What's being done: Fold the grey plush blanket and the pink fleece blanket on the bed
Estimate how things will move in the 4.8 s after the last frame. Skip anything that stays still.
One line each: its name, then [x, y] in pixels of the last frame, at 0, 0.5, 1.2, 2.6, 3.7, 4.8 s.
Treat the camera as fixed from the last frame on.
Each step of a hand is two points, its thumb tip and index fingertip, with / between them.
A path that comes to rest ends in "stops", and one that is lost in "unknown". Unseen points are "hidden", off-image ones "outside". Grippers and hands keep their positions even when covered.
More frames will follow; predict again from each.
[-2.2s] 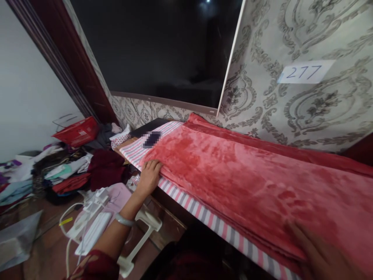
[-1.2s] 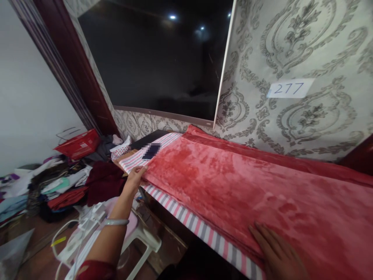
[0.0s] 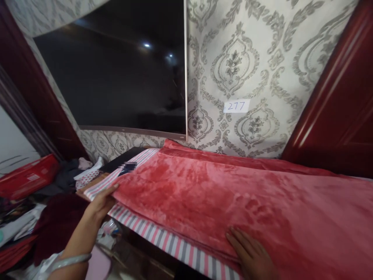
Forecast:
pink fleece blanket: [262, 204] [315, 224] [301, 220] [286, 208] [285, 207] [302, 222]
left hand: [121, 187]/[121, 183] [210, 173]/[211, 173] [233, 228]/[246, 223] [215, 166]/[212, 159] [213, 168]/[208, 161] [214, 186]/[213, 174]
right hand: [245, 254]/[224, 235] [270, 229]/[256, 213] [238, 178]/[238, 171] [239, 161]/[240, 158] [242, 165]/[240, 165] [250, 205]/[254, 188]

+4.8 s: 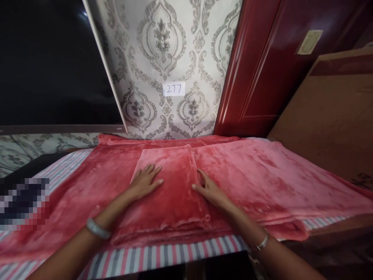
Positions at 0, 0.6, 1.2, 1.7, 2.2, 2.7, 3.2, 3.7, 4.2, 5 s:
pink fleece blanket: [224, 183] [223, 184] [223, 183] [221, 183] [219, 181] [215, 178] [219, 183] [224, 182] [225, 184] [228, 183]
left hand: [162, 179]/[160, 166] [167, 205]/[167, 184] [171, 222]/[172, 194] [159, 173]/[162, 167] [160, 164]/[156, 157] [159, 155]/[155, 150] [159, 157]/[154, 152] [162, 205]/[162, 182] [152, 220]/[154, 199] [201, 224]/[200, 214]
right hand: [192, 184]/[195, 168] [199, 208]/[201, 179] [182, 190]/[182, 170] [177, 165]/[177, 156] [177, 163]/[182, 156] [174, 154]/[179, 146] [178, 156]/[182, 151] [180, 204]/[183, 178] [195, 215]/[190, 195] [214, 224]/[207, 201]

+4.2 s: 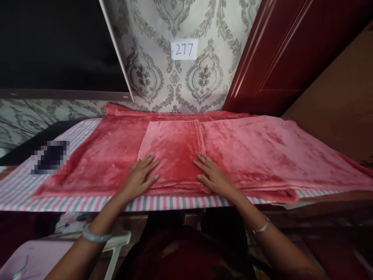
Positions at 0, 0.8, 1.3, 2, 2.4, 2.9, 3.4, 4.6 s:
pink fleece blanket: [227, 153] [229, 152] [230, 150] [230, 148] [229, 147] [232, 145] [234, 147] [224, 153]
left hand: [158, 177]/[160, 162] [200, 183]/[200, 176] [199, 176]/[202, 177] [200, 180]/[200, 183] [196, 179]/[200, 182] [194, 179]/[200, 179] [193, 182]/[201, 181] [164, 130]/[160, 124]
right hand: [196, 177]/[193, 162] [212, 183]/[208, 166] [210, 177]/[204, 159] [206, 155]/[204, 140] [198, 135]/[197, 125] [194, 127]/[193, 125] [195, 123]/[194, 121] [182, 131]/[188, 125]

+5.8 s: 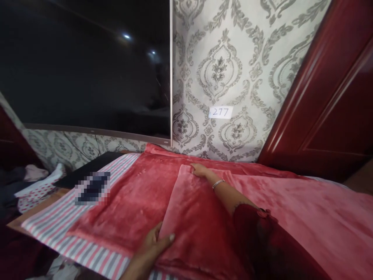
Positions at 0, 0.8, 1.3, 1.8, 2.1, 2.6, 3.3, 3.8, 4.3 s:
pink fleece blanket: [256, 198] [210, 207] [211, 224] [225, 231] [236, 231] [236, 231] [227, 206] [242, 207] [245, 209]
right hand: [188, 169]/[189, 166] [169, 145]/[169, 144] [182, 179]/[179, 168] [173, 275]/[159, 262] [176, 275]/[167, 271] [238, 260]/[227, 250] outside outside outside

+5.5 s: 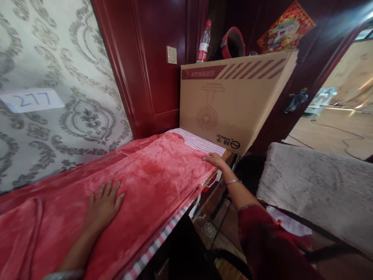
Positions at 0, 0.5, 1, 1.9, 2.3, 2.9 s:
pink fleece blanket: [129, 198] [130, 198] [129, 196] [146, 181] [150, 176] [155, 175]
left hand: [120, 195]/[117, 183] [120, 194]/[117, 183] [120, 195]/[118, 184] [153, 145]/[151, 148] [152, 141]/[152, 145] [162, 137]/[161, 140]
right hand: [200, 158]/[205, 160] [205, 159]/[208, 163] [208, 158]/[212, 162] stops

